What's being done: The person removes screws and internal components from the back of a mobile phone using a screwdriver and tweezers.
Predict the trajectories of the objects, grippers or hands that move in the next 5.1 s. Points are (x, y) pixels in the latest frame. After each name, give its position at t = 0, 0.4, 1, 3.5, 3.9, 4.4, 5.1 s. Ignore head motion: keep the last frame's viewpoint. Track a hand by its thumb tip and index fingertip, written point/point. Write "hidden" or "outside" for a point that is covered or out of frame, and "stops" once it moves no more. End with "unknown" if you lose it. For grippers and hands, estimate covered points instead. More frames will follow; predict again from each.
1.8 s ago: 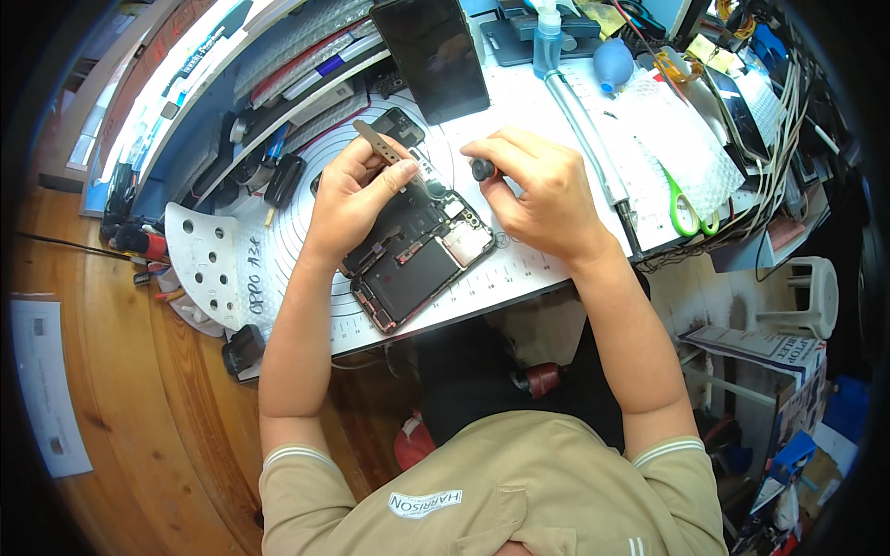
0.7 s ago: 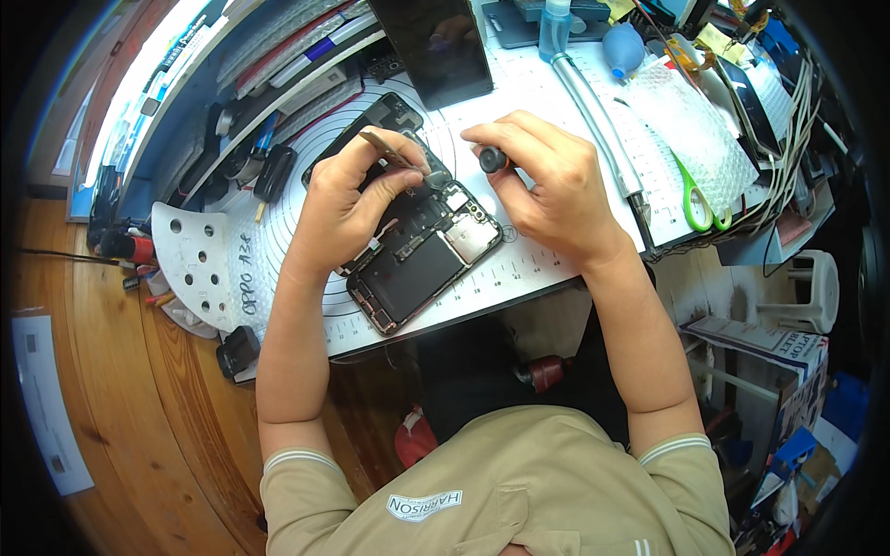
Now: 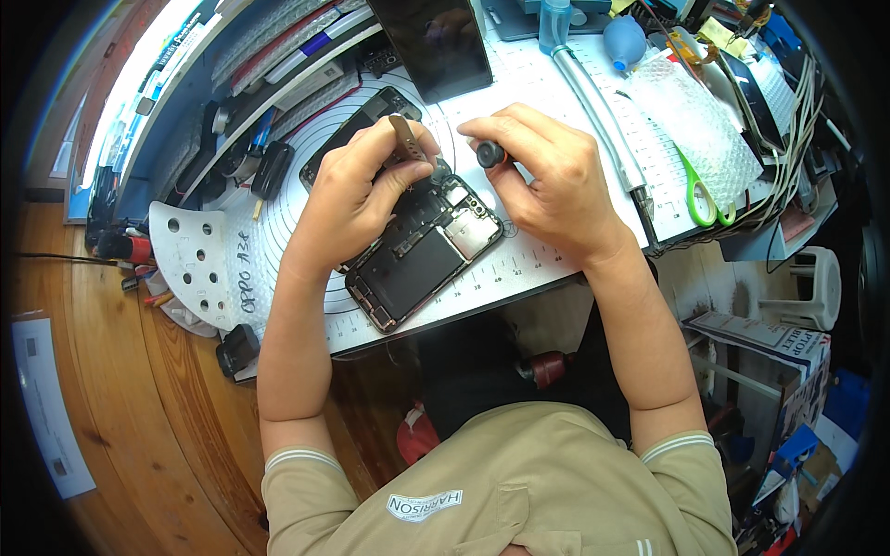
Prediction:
metal tweezers: (410, 142) (415, 141) (415, 138) (408, 137) (412, 133) (422, 133) (424, 126)
orange and black screwdriver: (491, 154) (490, 154) (490, 153) (518, 150) (517, 146) (489, 161) (449, 182)
right hand: (494, 158)/(472, 136) (494, 158)/(471, 136) (493, 158)/(470, 136) (472, 160)/(467, 111) (491, 152)/(526, 73) (477, 167)/(485, 125) (452, 187)/(397, 158)

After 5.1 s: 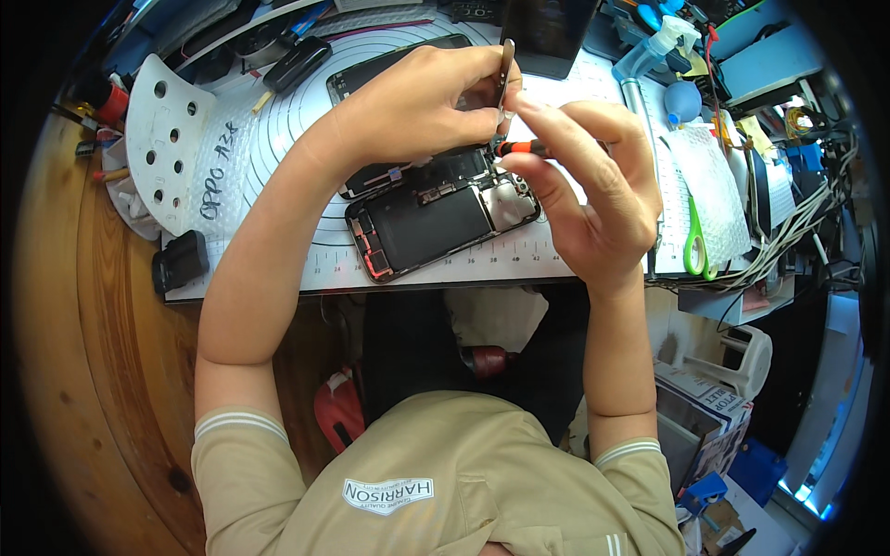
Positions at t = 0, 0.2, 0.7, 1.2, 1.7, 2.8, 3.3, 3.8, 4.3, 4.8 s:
metal tweezers: (503, 86) (506, 88) (508, 88) (504, 84) (499, 84) (513, 91) (515, 88) (570, 116) (622, 149) (666, 184)
orange and black screwdriver: (540, 147) (534, 145) (551, 146) (555, 145) (613, 145) (641, 151) (607, 113) (621, 121) (655, 189) (583, 221)
left hand: (499, 122)/(508, 101) (501, 121)/(508, 99) (496, 118)/(507, 103) (498, 119)/(505, 106) (495, 116)/(506, 103) (523, 111)/(524, 105) (522, 109)/(522, 99) (511, 111)/(520, 83) (472, 109)/(492, 73) (450, 135)/(475, 89)
right hand: (524, 153)/(517, 100) (524, 151)/(528, 103) (529, 153)/(557, 111) (537, 149)/(568, 108) (597, 143)/(675, 108) (645, 132)/(629, 135) (603, 122)/(599, 119) (621, 134)/(619, 124) (647, 190)/(653, 197) (577, 216)/(579, 189)

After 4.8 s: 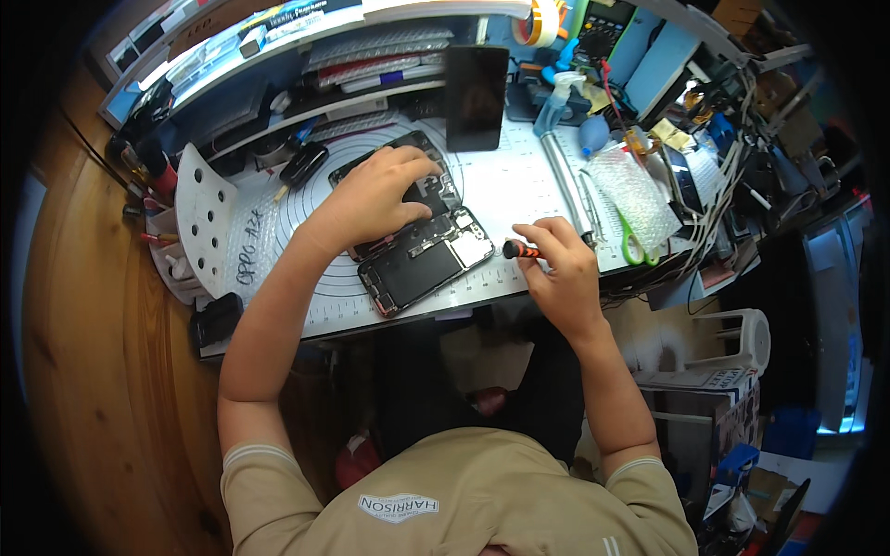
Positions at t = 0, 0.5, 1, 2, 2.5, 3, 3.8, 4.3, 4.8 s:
orange and black screwdriver: (528, 252) (468, 258) (469, 264) (479, 271) (482, 266) (480, 269) (473, 265) (553, 273) (514, 188)
opened smartphone with attached screen: (420, 250) (412, 245) (406, 243) (398, 247) (398, 244) (394, 237) (397, 238) (410, 239) (414, 239)
small black metal cover plate: hidden (431, 236) (431, 236) (420, 240) (418, 240) (416, 239) (476, 233) (514, 230) (510, 234)
left hand: (420, 212)/(432, 174) (394, 228)/(402, 212) (395, 232)/(402, 215) (394, 241)/(398, 219) (392, 236)/(398, 219) (386, 206)/(393, 192) (381, 194)/(392, 181) (384, 206)/(385, 196) (387, 207)/(385, 202)
right hand: (524, 250)/(519, 229) (458, 253)/(460, 236) (459, 247)/(458, 231) (473, 249)/(443, 227) (470, 249)/(447, 225) (473, 250)/(440, 228) (460, 243)/(437, 217) (553, 256)/(544, 235) (486, 187)/(485, 166)

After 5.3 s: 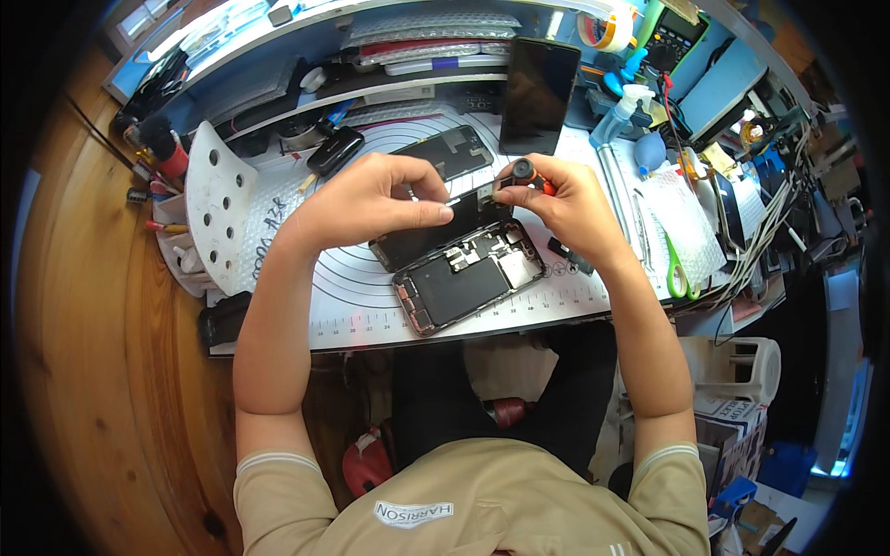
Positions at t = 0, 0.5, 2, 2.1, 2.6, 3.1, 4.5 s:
orange and black screwdriver: (537, 179) (534, 171) (615, 228) (614, 230) (613, 234) hidden (609, 247)
opened smartphone with attached screen: (458, 250) (458, 249) (459, 250) (460, 249) (462, 251) (464, 257) (480, 274)
left hand: (447, 212)/(438, 206) (443, 204)/(439, 201) (447, 207)/(450, 190) (445, 208)/(448, 186) (447, 204)/(455, 188) (451, 229)/(460, 200) (483, 305)/(500, 209)
right hand: (502, 195)/(502, 185) (498, 184)/(497, 171) (609, 235)/(615, 214) (607, 237)/(613, 215) (606, 236)/(614, 214) (561, 216)/(565, 194) (633, 130)/(634, 125)

